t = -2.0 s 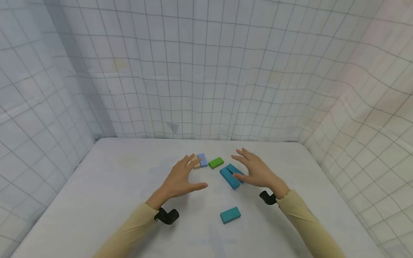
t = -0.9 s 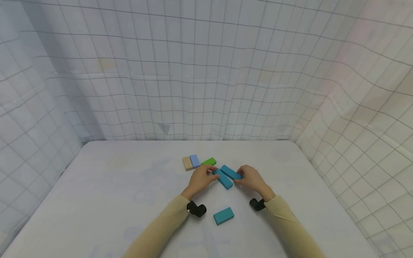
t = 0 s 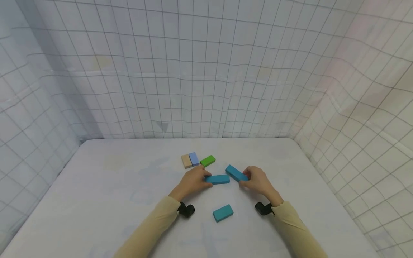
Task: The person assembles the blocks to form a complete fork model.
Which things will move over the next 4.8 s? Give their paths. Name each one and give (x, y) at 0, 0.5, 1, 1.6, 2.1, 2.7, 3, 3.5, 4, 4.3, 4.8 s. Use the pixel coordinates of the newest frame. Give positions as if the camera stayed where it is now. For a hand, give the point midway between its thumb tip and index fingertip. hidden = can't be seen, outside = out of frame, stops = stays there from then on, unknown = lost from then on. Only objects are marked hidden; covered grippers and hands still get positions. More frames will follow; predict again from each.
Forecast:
long blue block: (217, 179) (197, 186) (189, 191) (195, 193) (196, 192) stops
long blue block: (237, 174) (231, 173) (222, 173) (218, 174) (211, 171) (199, 171) (197, 173) stops
left hand: (205, 180) (186, 190) (181, 198) (189, 191) stops
right hand: (235, 179) (229, 177) (221, 178) (218, 178) (211, 175) (199, 174) stops

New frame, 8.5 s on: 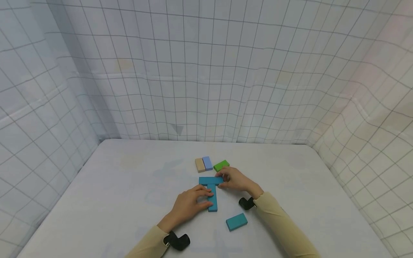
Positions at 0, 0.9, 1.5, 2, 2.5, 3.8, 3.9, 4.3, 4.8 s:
right hand: (210, 182) (211, 181) (220, 183) (226, 203) (229, 218) (220, 219) (221, 220) (223, 224) (223, 225)

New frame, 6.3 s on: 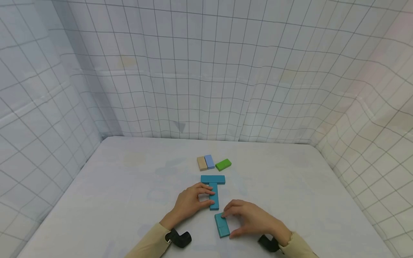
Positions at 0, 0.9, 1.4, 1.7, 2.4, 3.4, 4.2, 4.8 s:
short teal block: (222, 225) (221, 225) (218, 222) (218, 221) stops
right hand: (219, 226) (218, 228) (214, 226) (213, 225) (212, 224) stops

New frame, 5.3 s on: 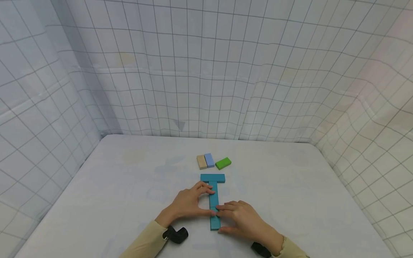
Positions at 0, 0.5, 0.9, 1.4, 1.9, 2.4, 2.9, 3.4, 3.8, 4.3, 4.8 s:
small green block: (223, 163) (223, 163) (223, 163) (223, 163) (223, 163) (223, 163) (223, 164) (224, 166) (225, 166) (226, 168) (228, 170)
right hand: (210, 222) (210, 223) (211, 224) (213, 218) (215, 196) (217, 172) (217, 165) (217, 167) (218, 167) (217, 167) (222, 170)

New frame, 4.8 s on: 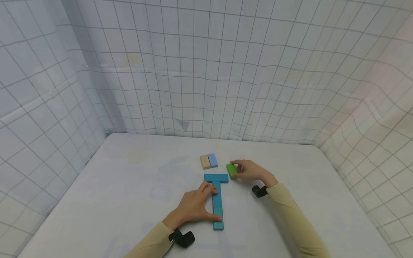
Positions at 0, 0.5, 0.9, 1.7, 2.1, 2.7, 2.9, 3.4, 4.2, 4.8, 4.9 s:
small green block: (232, 171) (232, 172) (231, 166) (226, 166) stops
right hand: (225, 170) (228, 173) (227, 166) (221, 166) (221, 167) (221, 167) (221, 167) (221, 168) (223, 164) (209, 158) (208, 158)

